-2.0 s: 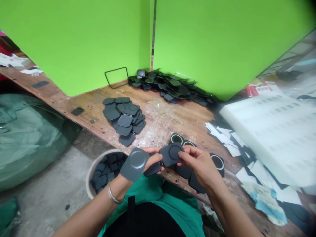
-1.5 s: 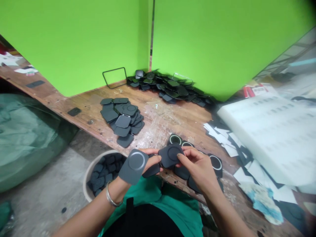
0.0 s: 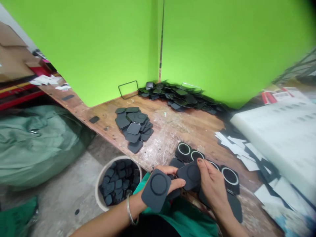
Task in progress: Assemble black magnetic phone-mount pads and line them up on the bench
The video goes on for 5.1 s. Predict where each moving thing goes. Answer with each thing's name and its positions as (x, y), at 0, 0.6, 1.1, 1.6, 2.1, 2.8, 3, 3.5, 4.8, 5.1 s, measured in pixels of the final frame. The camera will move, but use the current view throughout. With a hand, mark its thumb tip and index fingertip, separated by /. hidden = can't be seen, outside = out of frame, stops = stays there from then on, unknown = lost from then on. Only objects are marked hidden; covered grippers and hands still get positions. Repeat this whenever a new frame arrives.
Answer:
black hinged phone mount: (183, 182) (131, 122) hidden hidden hidden hidden hidden hidden hidden hidden
black cover pad with embossed ring: (157, 190) (123, 125) (150, 170) (139, 190) (190, 154) (191, 163) (191, 164) (192, 166) (189, 165) (189, 165)
black hinged phone mount: (180, 158) (180, 158) (180, 158) (180, 158) (178, 157) (186, 170) (187, 171) (188, 173) (185, 172) (185, 172)
left hand: (187, 182)/(185, 187) (134, 117)/(131, 114) (166, 155)/(166, 144) (162, 144)/(161, 145) (182, 166)/(179, 152) (181, 166)/(182, 162) (181, 167)/(184, 163) (182, 168)/(185, 165) (181, 166)/(180, 165) (181, 166)/(181, 165)
right hand: (197, 159)/(198, 173) (197, 167)/(197, 170) (161, 159)/(158, 154) (157, 206)/(146, 208) (199, 156)/(201, 160) (200, 160)/(199, 162) (201, 161)/(201, 164) (200, 162)/(200, 164) (197, 162)/(201, 166) (197, 161)/(201, 169)

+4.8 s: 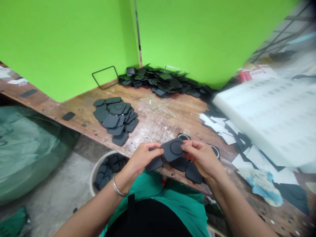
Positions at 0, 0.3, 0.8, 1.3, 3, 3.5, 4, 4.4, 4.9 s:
black cover pad with embossed ring: (173, 149) (173, 149) (173, 150) (172, 153) (119, 105) hidden hidden hidden hidden
black hinged phone mount: (162, 158) (162, 158) (163, 159) (162, 161) (115, 110) hidden hidden hidden hidden
left hand: (166, 152)/(165, 150) (165, 151)/(166, 150) (166, 151)/(167, 150) (166, 155)/(168, 153) (118, 98)/(118, 99) (159, 131)/(158, 127) (167, 141)/(168, 136) (165, 141)/(165, 137) (164, 142)/(166, 139)
right hand: (180, 145)/(184, 148) (180, 145)/(184, 151) (181, 145)/(184, 151) (180, 148)/(191, 152) unknown

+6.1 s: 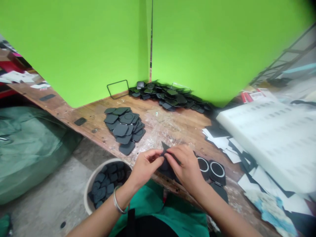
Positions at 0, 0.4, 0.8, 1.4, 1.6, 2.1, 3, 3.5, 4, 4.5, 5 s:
black hinged phone mount: (185, 167) (185, 167) (185, 167) (185, 167) (187, 164) (178, 159) (186, 164) (186, 166) stops
black adhesive pad backing sheet: (167, 161) (168, 156) (162, 138) stops
black cover pad with embossed ring: (166, 149) (189, 148) (234, 155) (213, 160) (223, 157) (212, 157) (199, 156) (198, 158) stops
black cover pad with embossed ring: (165, 168) (163, 160) (157, 139) stops
left hand: (165, 159)/(165, 154) (164, 151)/(164, 146) (166, 133)/(165, 130) (210, 164)/(203, 156) (195, 172)/(189, 144) (185, 158)/(179, 148) (195, 158)/(196, 155) (193, 160)/(195, 157) (191, 160)/(195, 156) (189, 158)/(191, 156) (189, 160)/(192, 155)
right hand: (168, 154)/(165, 154) (198, 143)/(197, 147) (238, 155)/(234, 153) (226, 161)/(220, 166) (231, 157)/(227, 166) (219, 154)/(216, 161) (204, 152)/(207, 159) (203, 154)/(204, 160) (201, 154)/(205, 161) stops

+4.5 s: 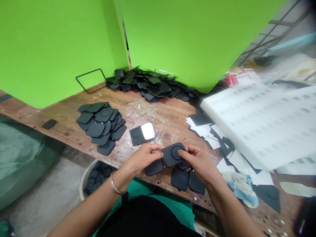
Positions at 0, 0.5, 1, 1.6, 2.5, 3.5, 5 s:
black hinged phone mount: (163, 161) (163, 162) (162, 165) (168, 170) (90, 117) hidden hidden
black adhesive pad backing sheet: (142, 134) (142, 134) (142, 134) (142, 134) (142, 134) (145, 142) (164, 153)
black cover pad with embossed ring: (173, 154) (173, 154) (172, 157) (177, 161) (94, 110) hidden hidden
black cover pad with embossed ring: (137, 136) (137, 136) (137, 136) (137, 136) (137, 136) (139, 142) (163, 159)
left hand: (166, 155)/(170, 151) (166, 157)/(170, 151) (167, 159)/(171, 154) (175, 165)/(174, 159) (87, 106)/(86, 109) (141, 141)/(139, 134) (166, 145)/(163, 150)
right hand: (177, 151)/(182, 157) (178, 151)/(180, 158) (178, 154)/(180, 158) (180, 149)/(180, 159) (164, 152)/(166, 155) (152, 136)/(150, 134) (168, 147)/(163, 148)

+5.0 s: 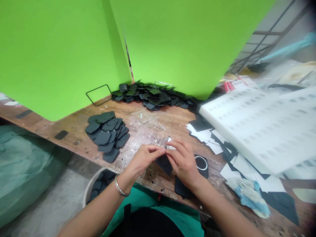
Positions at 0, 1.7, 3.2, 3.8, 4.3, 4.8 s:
black hinged phone mount: (183, 184) (166, 162) (165, 167) (162, 170) stops
black cover pad with embossed ring: (164, 164) (234, 192) (176, 160) (173, 163) stops
left hand: (167, 150)/(165, 155) (163, 164)/(160, 156) (165, 164)/(168, 159) (163, 166)/(168, 162) (164, 167)/(168, 162) (167, 165)/(167, 164)
right hand: (168, 152)/(164, 152) (237, 192)/(240, 194) (181, 158)/(183, 159) (178, 159)/(180, 161) (178, 160)/(183, 166) (179, 160)/(183, 168)

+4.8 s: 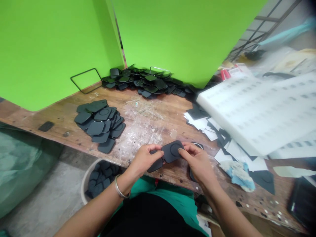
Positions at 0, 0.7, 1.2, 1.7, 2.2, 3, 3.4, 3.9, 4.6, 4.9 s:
black hinged phone mount: (163, 159) (162, 158) (160, 158) (139, 137) (107, 115) (141, 115) (132, 120) (128, 126) stops
black cover pad with embossed ring: (173, 151) (171, 150) (169, 149) (147, 129) (114, 112) (148, 117) (134, 114) (129, 119) stops
left hand: (166, 152)/(165, 152) (164, 152)/(166, 150) (162, 150)/(164, 148) (138, 134)/(140, 133) (102, 110)/(101, 110) (154, 123)/(154, 114) (145, 134)/(142, 126) (146, 140)/(144, 132) (153, 149)/(153, 140) (153, 148)/(153, 139)
right hand: (177, 147)/(182, 155) (178, 148)/(182, 154) (172, 146)/(182, 147) (188, 135)/(185, 145) (221, 137)/(218, 146) (202, 120)/(203, 123) (204, 120)/(202, 122) (196, 113)/(197, 115) (191, 119)/(193, 115) (193, 117)/(194, 118)

